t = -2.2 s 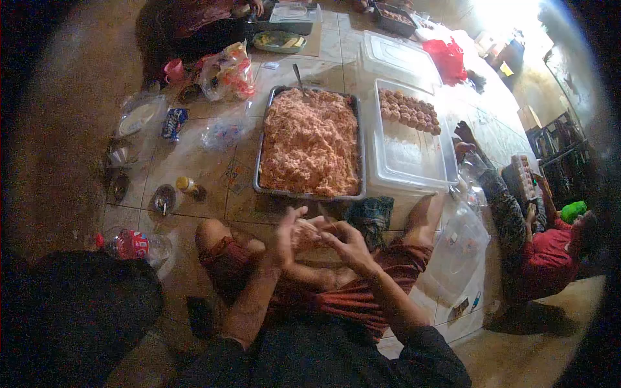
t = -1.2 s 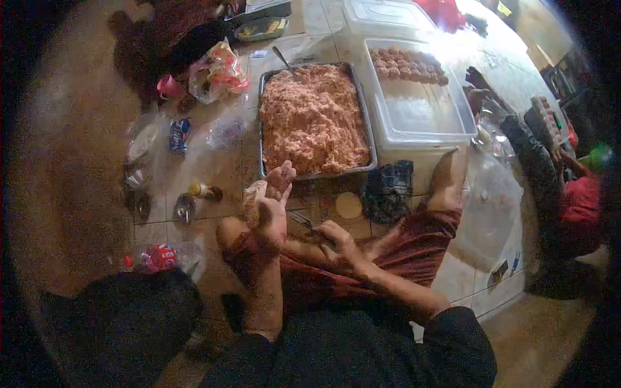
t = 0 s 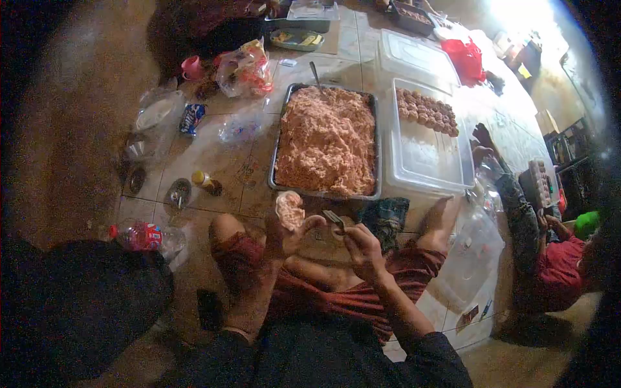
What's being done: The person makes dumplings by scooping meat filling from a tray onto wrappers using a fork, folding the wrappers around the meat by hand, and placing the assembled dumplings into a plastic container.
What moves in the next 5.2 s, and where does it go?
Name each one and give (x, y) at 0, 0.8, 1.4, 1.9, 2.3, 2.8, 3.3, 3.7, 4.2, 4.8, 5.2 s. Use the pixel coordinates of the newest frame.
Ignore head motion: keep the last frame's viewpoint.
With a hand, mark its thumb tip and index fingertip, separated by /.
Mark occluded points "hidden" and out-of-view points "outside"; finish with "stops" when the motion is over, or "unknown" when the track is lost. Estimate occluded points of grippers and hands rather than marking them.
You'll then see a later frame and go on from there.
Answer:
metal fork: (336, 221) (335, 232) (334, 239) (343, 235) (344, 235) (345, 234) (346, 233) (330, 237) (332, 235) (361, 184) (323, 184)
dumpling wrapper with meat filling: (289, 210) (309, 229) (302, 221) (307, 224) (310, 225) (317, 234) (308, 226) (311, 232) (307, 229) (283, 241) (286, 240)
left hand: (313, 218)/(307, 202) (317, 236)/(316, 229) (324, 228)/(314, 218) (321, 240)/(317, 216) (326, 230)/(317, 212) (337, 244)/(326, 228) (321, 233)/(315, 227) (330, 243)/(319, 232) (326, 239)/(318, 224) (298, 248)/(287, 240) (297, 249)/(290, 244)
right hand: (345, 237)/(341, 229) (331, 246)/(326, 242) (331, 254)/(326, 250) (345, 251)/(339, 247) (328, 257)/(326, 244) (326, 256)/(321, 249) (362, 247)/(357, 239) (349, 245)/(347, 243) (349, 246)/(349, 242) (372, 188)/(368, 185) (333, 196)/(327, 179)

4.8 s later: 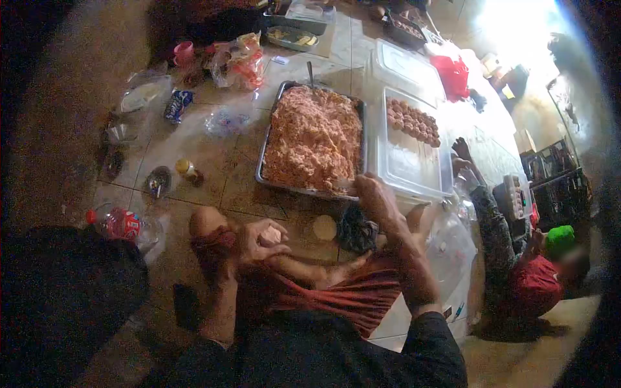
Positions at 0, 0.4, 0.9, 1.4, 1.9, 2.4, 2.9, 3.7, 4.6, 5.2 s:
metal fork: (349, 184) (314, 182) (310, 206) (320, 222) (323, 225) (325, 202) (317, 214) (332, 187) (315, 224) (322, 228)
dumpling wrapper with meat filling: (271, 236) (270, 236) (273, 222) (288, 220) (285, 218) (292, 224) (289, 220) (271, 232) (298, 219) (298, 219)
left hand: (286, 243)/(275, 235) (282, 245)/(274, 240) (291, 231)/(284, 225) (308, 232)/(300, 220) (309, 235)/(299, 217) (310, 227)/(299, 218) (310, 224)/(298, 222) (288, 246)/(280, 234) (312, 230)/(305, 223) (314, 226)/(308, 214)
right hand: (359, 189)/(356, 185) (322, 194)/(317, 177) (323, 210)/(326, 205) (338, 232)/(339, 227) (340, 235)/(342, 230) (337, 217)/(337, 215) (338, 225)/(336, 220) (347, 194)/(344, 182) (333, 231)/(337, 227) (332, 238)/(336, 236)

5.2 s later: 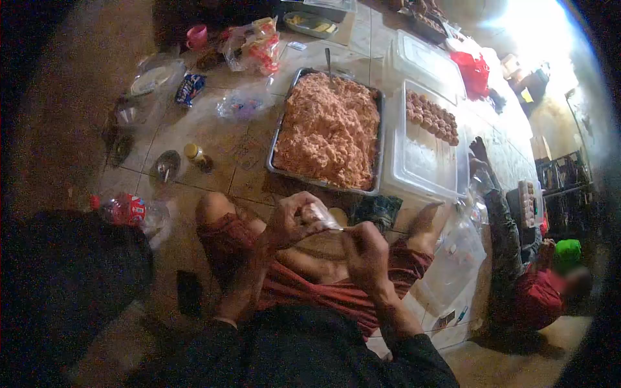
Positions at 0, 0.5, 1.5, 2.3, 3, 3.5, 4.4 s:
metal fork: (333, 223) (341, 219) (355, 180) (363, 199) (363, 199) (359, 183) (334, 236)
dumpling wrapper with meat filling: (308, 213) (306, 215) (330, 197) (413, 122) stops
left hand: (324, 221)/(318, 208) (327, 220)/(316, 214) (305, 199)/(330, 194) (298, 232)/(292, 224) (300, 233)/(294, 228) (326, 239)/(326, 214) (327, 256)/(329, 167)
right hand: (342, 236)/(347, 234) (343, 235)/(346, 233) (365, 184)/(363, 170) (412, 124)/(426, 109) (423, 127)/(427, 127) (360, 188)/(364, 183) (358, 242)/(357, 239)

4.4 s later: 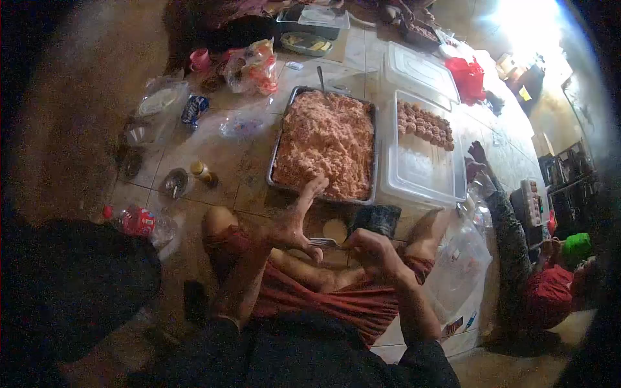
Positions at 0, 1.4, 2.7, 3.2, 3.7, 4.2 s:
metal fork: (331, 243) (335, 217) (369, 180) (376, 183) (382, 179) (344, 216)
round dumpling wrapper: (335, 231) (335, 231) (342, 231) (336, 229) (334, 223) (331, 200)
left hand: (319, 259)/(320, 177) (308, 257)/(317, 180) (343, 238)/(343, 236) (343, 228)/(340, 226) (313, 223)/(341, 218) (299, 175)/(344, 180)
right hand: (352, 248)/(351, 244) (343, 238)/(341, 233) (374, 187)/(367, 179) (382, 183)/(386, 184) (388, 185)/(389, 186) (356, 227)/(355, 222)

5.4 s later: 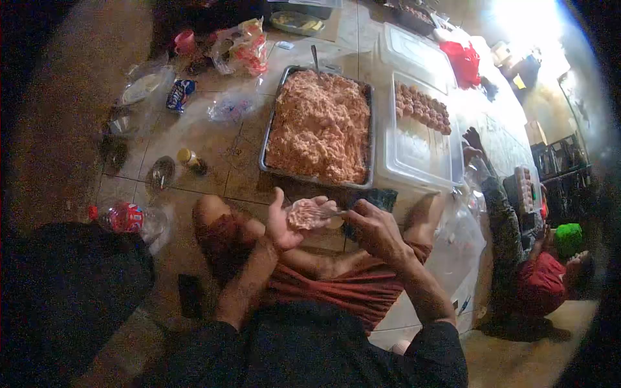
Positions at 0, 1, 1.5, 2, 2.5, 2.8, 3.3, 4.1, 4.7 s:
metal fork: (335, 213) (355, 201) (341, 234) (344, 233) (350, 217) (330, 236) (337, 233) (341, 231) (354, 162)
round dumpling wrapper: (306, 214) (341, 229) (321, 208) (316, 207) (310, 208) (314, 211) (309, 206) (312, 211) (313, 224)
left hand: (275, 185)/(324, 196) (312, 187)/(340, 197) (335, 207)/(334, 203) (336, 215)/(324, 202) (328, 215)/(315, 200) (337, 221)/(326, 204) (330, 219)/(321, 196) (328, 225)/(321, 211) (330, 238)/(320, 226)
right hand: (355, 225)/(347, 215) (344, 224)/(340, 217) (342, 241)/(337, 236) (348, 240)/(344, 234) (352, 237)/(351, 225) (333, 245)/(330, 237) (339, 245)/(333, 242) (358, 244)/(356, 237) (363, 175)/(365, 164)

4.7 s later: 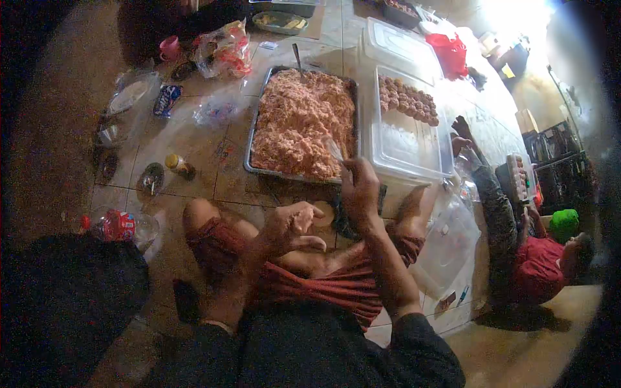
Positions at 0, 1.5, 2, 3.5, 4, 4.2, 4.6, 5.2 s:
metal fork: (339, 157) (319, 225) (323, 222) (329, 213) (330, 209) (310, 222) (327, 211) (309, 221)
round dumpling wrapper: (301, 222) (307, 210) (306, 212) (294, 214) (291, 209) (296, 212) (293, 212) (298, 216)
left hand: (318, 236)/(307, 224) (327, 221)/(315, 207) (320, 228)/(314, 213) (314, 217)/(300, 212) (313, 217)/(301, 210) (316, 221)/(306, 209) (314, 220)/(304, 207) (316, 228)/(304, 217)
right hand: (348, 170)/(350, 159) (338, 234)/(339, 230) (340, 232)/(340, 229) (337, 234)/(334, 225) (344, 224)/(342, 220) (327, 236)/(324, 231) (335, 229)/(334, 225) (323, 237)/(322, 231)

